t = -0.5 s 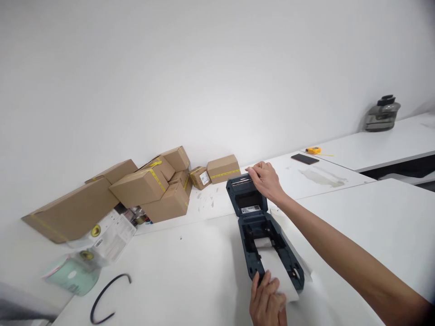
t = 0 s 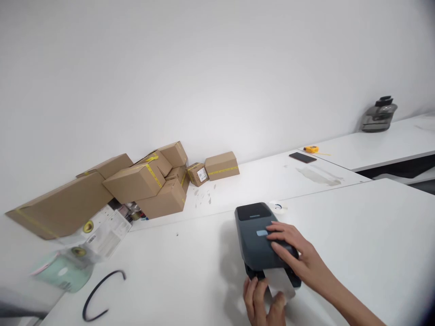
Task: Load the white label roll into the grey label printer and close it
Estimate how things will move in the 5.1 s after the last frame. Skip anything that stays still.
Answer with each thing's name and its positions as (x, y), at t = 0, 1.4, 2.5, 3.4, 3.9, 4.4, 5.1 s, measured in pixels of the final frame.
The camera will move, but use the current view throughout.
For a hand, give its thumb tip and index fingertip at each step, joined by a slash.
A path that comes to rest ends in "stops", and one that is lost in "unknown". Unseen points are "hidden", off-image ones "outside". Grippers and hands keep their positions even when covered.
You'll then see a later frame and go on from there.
small narrow white label roll: (261, 242) (261, 242) (261, 242) (261, 242) (259, 243) (259, 243) (293, 232)
left hand: (274, 297)/(282, 297) (280, 296)/(277, 288) (260, 298)/(243, 273) (248, 224)/(232, 215) (245, 227)/(232, 217) (240, 227)/(231, 217) (241, 225)/(232, 218)
right hand: (276, 245)/(270, 239) (296, 269)/(278, 263) (277, 265)/(266, 254) (251, 169)/(253, 159) (257, 235)/(256, 240) (259, 246)/(252, 242) (293, 233)/(287, 228)

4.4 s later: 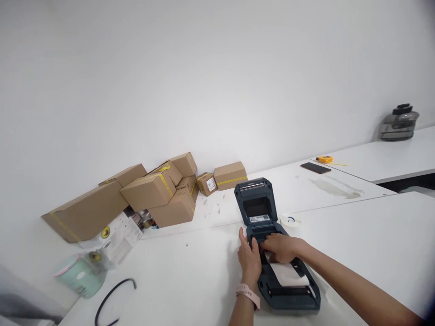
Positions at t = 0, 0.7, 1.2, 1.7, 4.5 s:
small narrow white label roll: (272, 257) (308, 248) stops
large wide white label roll: (290, 224) (290, 224) (290, 224) (278, 241) hidden
right hand: (272, 261)/(264, 256) (309, 249)/(302, 243) (290, 231)/(284, 217) (289, 254)/(267, 236) (302, 270)/(294, 251)

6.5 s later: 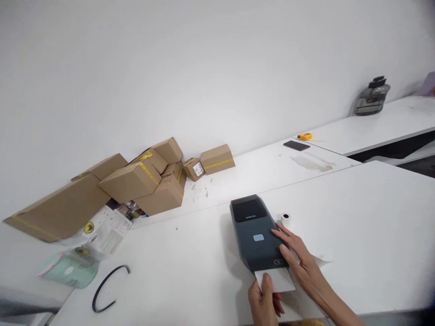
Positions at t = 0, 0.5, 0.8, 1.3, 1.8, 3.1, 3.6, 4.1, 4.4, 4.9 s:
grey label printer: (256, 234) (256, 234) (256, 234) (256, 232) (255, 229) (254, 227) stops
large wide white label roll: hidden hidden hidden hidden (252, 224) (250, 224) (266, 213) (279, 204) (287, 200) (267, 199)
left hand: (266, 272)/(276, 285) (235, 269)/(243, 270) (237, 261)/(232, 248) (237, 258)/(230, 247) (227, 210)/(224, 205) (233, 214)/(223, 210) stops
right hand: (282, 246)/(273, 230) (264, 250)/(258, 239) (276, 250)/(267, 231) (286, 249)/(280, 228) (249, 182)/(246, 166) (258, 236)/(242, 222) unknown

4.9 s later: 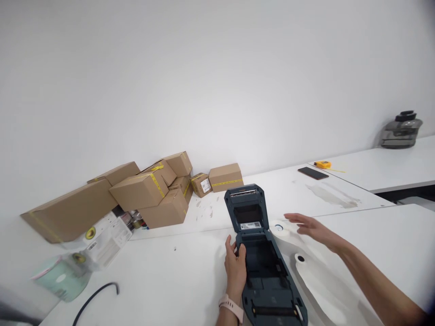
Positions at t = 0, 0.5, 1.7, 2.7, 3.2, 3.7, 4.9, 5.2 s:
grey label printer: (262, 262) (264, 264) (264, 268) (261, 267) (263, 271) (264, 274) stops
small narrow white label roll: (300, 262) (300, 262) hidden (261, 269) stops
left hand: (241, 244)/(230, 236) (240, 244)/(231, 236) (245, 247)/(236, 236) outside outside outside outside outside
right hand: (296, 232)/(284, 221) (309, 270)/(302, 257) unknown

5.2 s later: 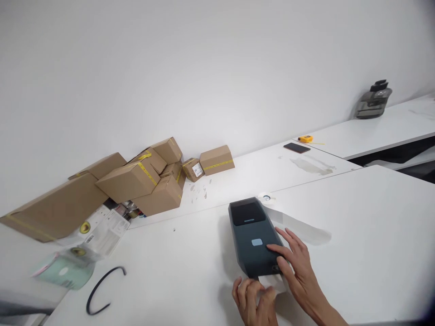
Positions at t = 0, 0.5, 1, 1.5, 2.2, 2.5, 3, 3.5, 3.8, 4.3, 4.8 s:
grey label printer: (255, 237) (255, 237) (253, 232) stops
small narrow white label roll: (252, 234) (252, 234) (252, 234) (252, 234) (250, 233) (251, 234) (271, 223) (291, 213) (278, 217) stops
large wide white label roll: (266, 201) (266, 201) (266, 201) (266, 201) (266, 201) (266, 201) (266, 201) (266, 201) (266, 201) (267, 201) (265, 211)
left hand: (266, 291)/(273, 292) (244, 269)/(232, 248) (229, 253)/(218, 235) (239, 215)/(227, 208) (232, 217)/(223, 207) stops
right hand: (279, 258)/(266, 248) (261, 256)/(254, 245) (279, 239)/(270, 216) (244, 177)/(244, 163) (249, 228)/(250, 233) (251, 234)/(246, 232) unknown

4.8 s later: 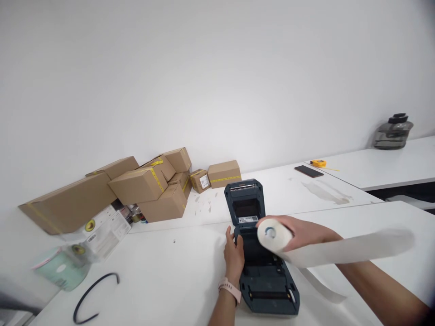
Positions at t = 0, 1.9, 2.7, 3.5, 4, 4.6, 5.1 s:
large wide white label roll: (275, 235) (259, 274) hidden hidden hidden hidden hidden
left hand: (238, 235)/(230, 227) (215, 301)/(220, 293) (246, 279)/(234, 269) outside (274, 312)/outside (241, 292)/(226, 274) (244, 291)/(229, 274)
right hand: (276, 257)/(255, 232) (283, 240)/(265, 242) (285, 274)/(288, 258) (283, 280)/(271, 268) (284, 278)/(272, 269) (262, 282)/(263, 274) (289, 283)/(282, 258)

